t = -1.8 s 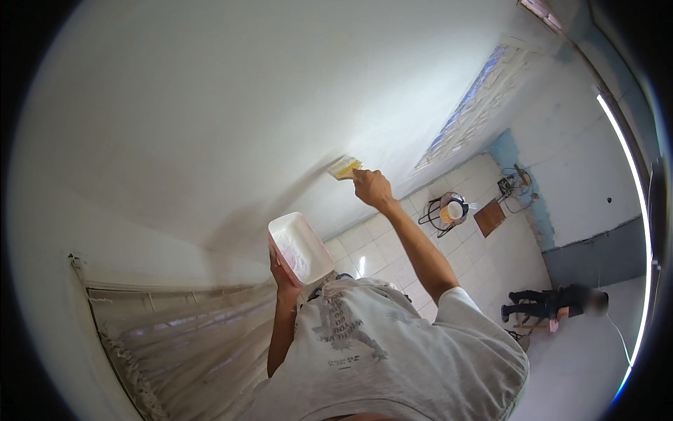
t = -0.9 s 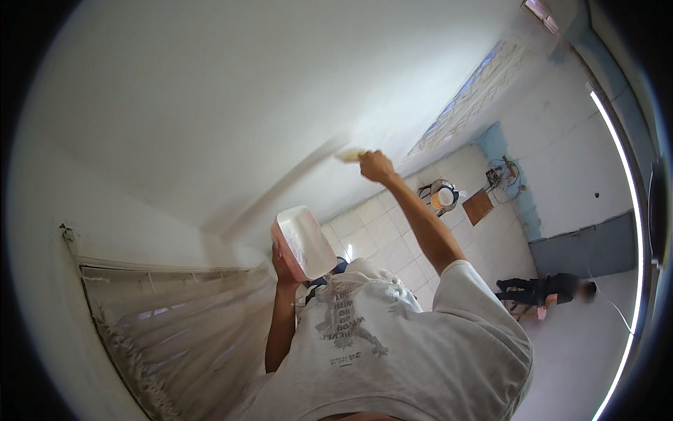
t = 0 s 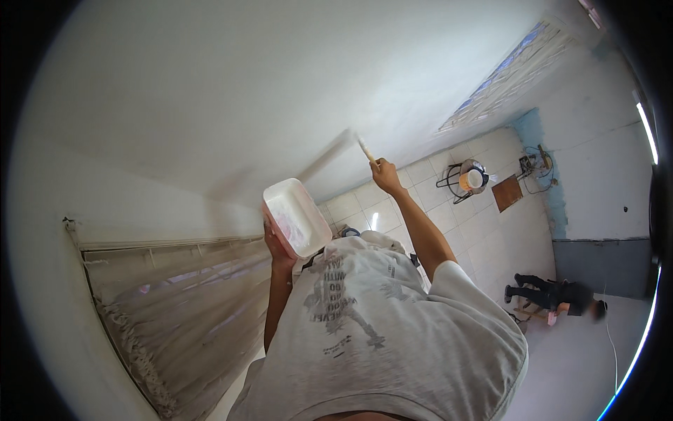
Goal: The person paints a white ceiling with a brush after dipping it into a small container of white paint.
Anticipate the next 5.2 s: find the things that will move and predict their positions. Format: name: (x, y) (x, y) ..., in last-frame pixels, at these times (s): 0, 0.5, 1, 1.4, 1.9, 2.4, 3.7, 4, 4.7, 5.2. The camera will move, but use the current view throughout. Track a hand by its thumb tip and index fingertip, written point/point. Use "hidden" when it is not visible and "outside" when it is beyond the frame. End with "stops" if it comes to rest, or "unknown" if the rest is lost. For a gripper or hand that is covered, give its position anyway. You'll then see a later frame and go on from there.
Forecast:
wide paintbrush with wooden handle: (368, 154) (392, 85) (375, 104) (376, 92) (370, 142) (375, 55) (359, 147) (369, 58) (353, 131) (356, 72)
pink rectangular plastic paint container: (297, 218) (297, 205) (292, 216) (292, 211) (300, 195) (295, 210) stops
left hand: (263, 215)/(283, 200) (269, 206)/(286, 188) (273, 223)/(282, 205) (267, 218)/(277, 200) (270, 200)/(287, 182) (270, 214)/(285, 193) (269, 224)/(281, 202) stops
right hand: (374, 161)/(375, 163) (397, 102)/(390, 118) (382, 111)/(379, 127) (382, 107)/(379, 120) (371, 142)/(370, 155) (391, 74)/(383, 92) (360, 148)/(357, 157) (375, 68)/(365, 81) (355, 135)/(354, 146) (367, 92)/(361, 104)

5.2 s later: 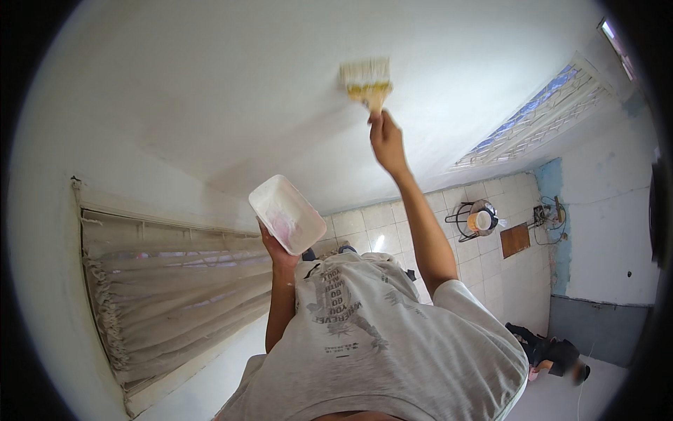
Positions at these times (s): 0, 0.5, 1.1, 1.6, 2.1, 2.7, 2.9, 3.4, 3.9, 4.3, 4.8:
wide paintbrush with wooden handle: (370, 92) (367, 127) (361, 145) (379, 89) (364, 141) (375, 71) (370, 81) (363, 131) (365, 121) (371, 131) (371, 118)
left hand: (260, 219)/(279, 201) (266, 224)/(287, 206) (266, 229)/(285, 211) (263, 223)/(283, 206) (269, 220)/(291, 203) (273, 220)/(293, 203) (272, 224)/(294, 207) (264, 229)/(285, 209) (273, 216)/(294, 200) (272, 214)/(295, 197) (274, 222)/(295, 204)
right hand: (377, 114)/(371, 125) (366, 136)/(361, 143) (367, 155)/(364, 161) (384, 100)/(371, 111) (367, 152)/(362, 162) (386, 88)/(372, 110) (379, 103)/(372, 120) (367, 136)/(361, 149) (369, 138)/(367, 145) stops

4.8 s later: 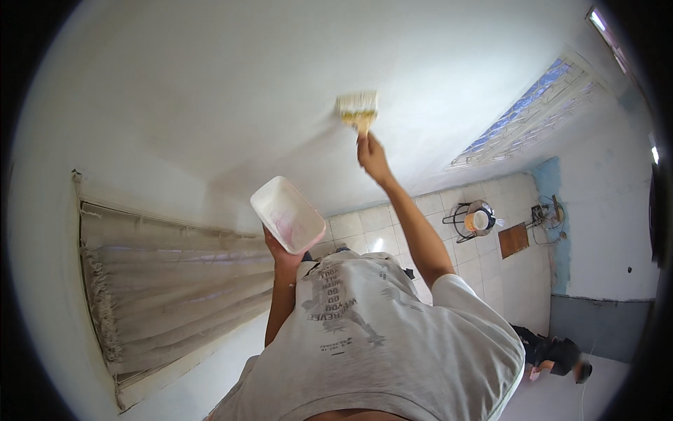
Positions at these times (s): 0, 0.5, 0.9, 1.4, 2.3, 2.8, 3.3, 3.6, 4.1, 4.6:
wide paintbrush with wooden handle: (360, 117) (370, 110) (364, 120) (369, 143) (357, 167) (345, 199) (324, 221) (317, 230) (314, 227) (310, 236)
pink rectangular plastic paint container: (288, 215) (287, 222) (284, 222) (277, 222) (289, 207) (303, 221) (317, 233) (316, 239) (316, 235) (313, 226)
left hand: (267, 220)/(288, 203) (267, 226)/(288, 208) (264, 226)/(284, 210) (256, 229)/(275, 210) (262, 202)/(284, 187) (279, 210)/(299, 200) (290, 217)/(307, 205) (292, 223)/(308, 213) (292, 219)/(310, 211) (290, 215)/(308, 205)
right hand: (361, 133)/(357, 146) (374, 122)/(371, 136) (370, 135)/(366, 148) (373, 149)/(370, 163) (366, 175)/(367, 187) (372, 217)/(366, 204) (349, 231)/(346, 221) (343, 235)/(341, 228) (341, 233)/(333, 223) (340, 236)/(336, 230)

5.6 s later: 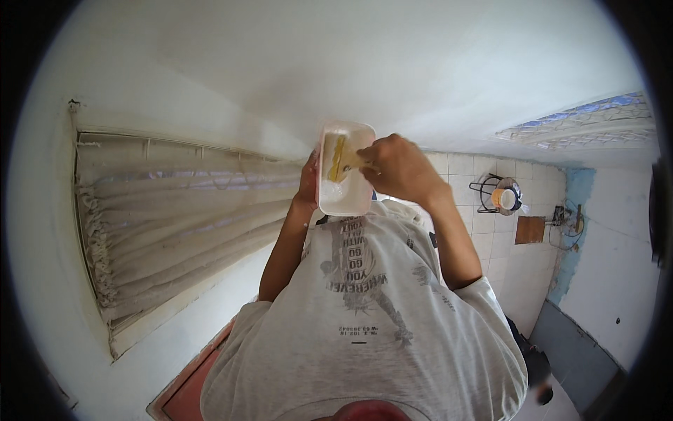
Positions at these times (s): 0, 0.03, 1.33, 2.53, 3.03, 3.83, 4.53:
wide paintbrush with wooden handle: (342, 159) (339, 164) (356, 162) (451, 107) outside outside outside
pink rectangular plastic paint container: (346, 169) (347, 170) (347, 165) (344, 143) (328, 142) (322, 154) (314, 160)
left hand: (316, 145)/(341, 139) (316, 145)/(340, 138) (323, 144)/(346, 135) (322, 124)/(349, 121) (303, 122)/(336, 119) (300, 132)/(333, 133) (290, 139)/(325, 140)
right hand: (375, 171)/(373, 168) (374, 172)/(371, 169) (383, 168)/(378, 160) (460, 137)/(455, 121) (476, 20)/outside outside outside

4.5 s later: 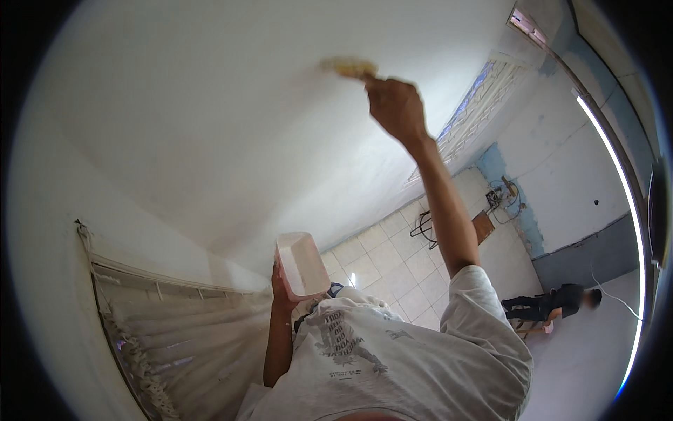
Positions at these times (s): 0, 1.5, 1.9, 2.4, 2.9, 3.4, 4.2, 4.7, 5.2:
wide paintbrush with wooden handle: (356, 69) (338, 159) (358, 66) (340, 154) (370, 67) (350, 169) (370, 123) (381, 123) (365, 172)
pink rectangular plastic paint container: (302, 265) (294, 277) (300, 271) (293, 273) (302, 267) (308, 247) (318, 230) (316, 233) (309, 238)
left hand: (276, 256)/(302, 247) (269, 270)/(292, 256) (273, 264)/(296, 252) (268, 266)/(291, 255) (277, 257)/(302, 247) (286, 240)/(307, 230) (309, 228)/(312, 215) (295, 233)/(309, 219) (289, 241)/(303, 226)
right hand: (371, 91)/(364, 82) (347, 175)/(343, 160) (371, 84)/(366, 74) (347, 173)/(343, 155) (385, 90)/(379, 82) (360, 181)/(355, 167) (376, 145)/(374, 125) (393, 136)/(387, 127) (373, 183)/(370, 172)

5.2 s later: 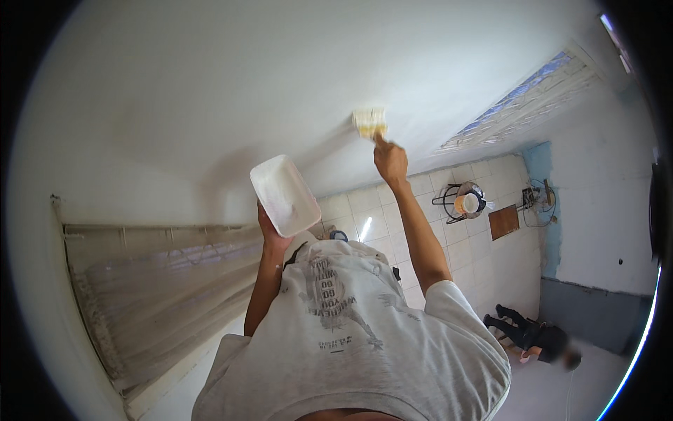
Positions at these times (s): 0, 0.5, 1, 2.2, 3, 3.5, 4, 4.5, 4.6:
wide paintbrush with wooden handle: (373, 132) (344, 172) (278, 221) (248, 245) (252, 241) (250, 255) (258, 235) (285, 224) (298, 221)
pink rectangular plastic paint container: (285, 196) (281, 207) (268, 216) (257, 243) (258, 241) (254, 245) (253, 241) (260, 229) (264, 222)
left hand: (262, 195)/(282, 181) (249, 204)/(275, 190) (237, 213)/(261, 196) (229, 235)/(254, 217) (230, 232)/(254, 217) (227, 234)/(251, 219) (223, 232)/(249, 214) (227, 216)/(259, 200) (232, 211)/(264, 195)
right hand: (380, 148)/(379, 133) (357, 195)/(351, 186) (312, 228)/(298, 215) (264, 248)/(260, 240) (272, 248)/(268, 247) (269, 251)/(270, 252) (279, 238)/(275, 237) (322, 220)/(307, 219) (336, 219)/(317, 218)

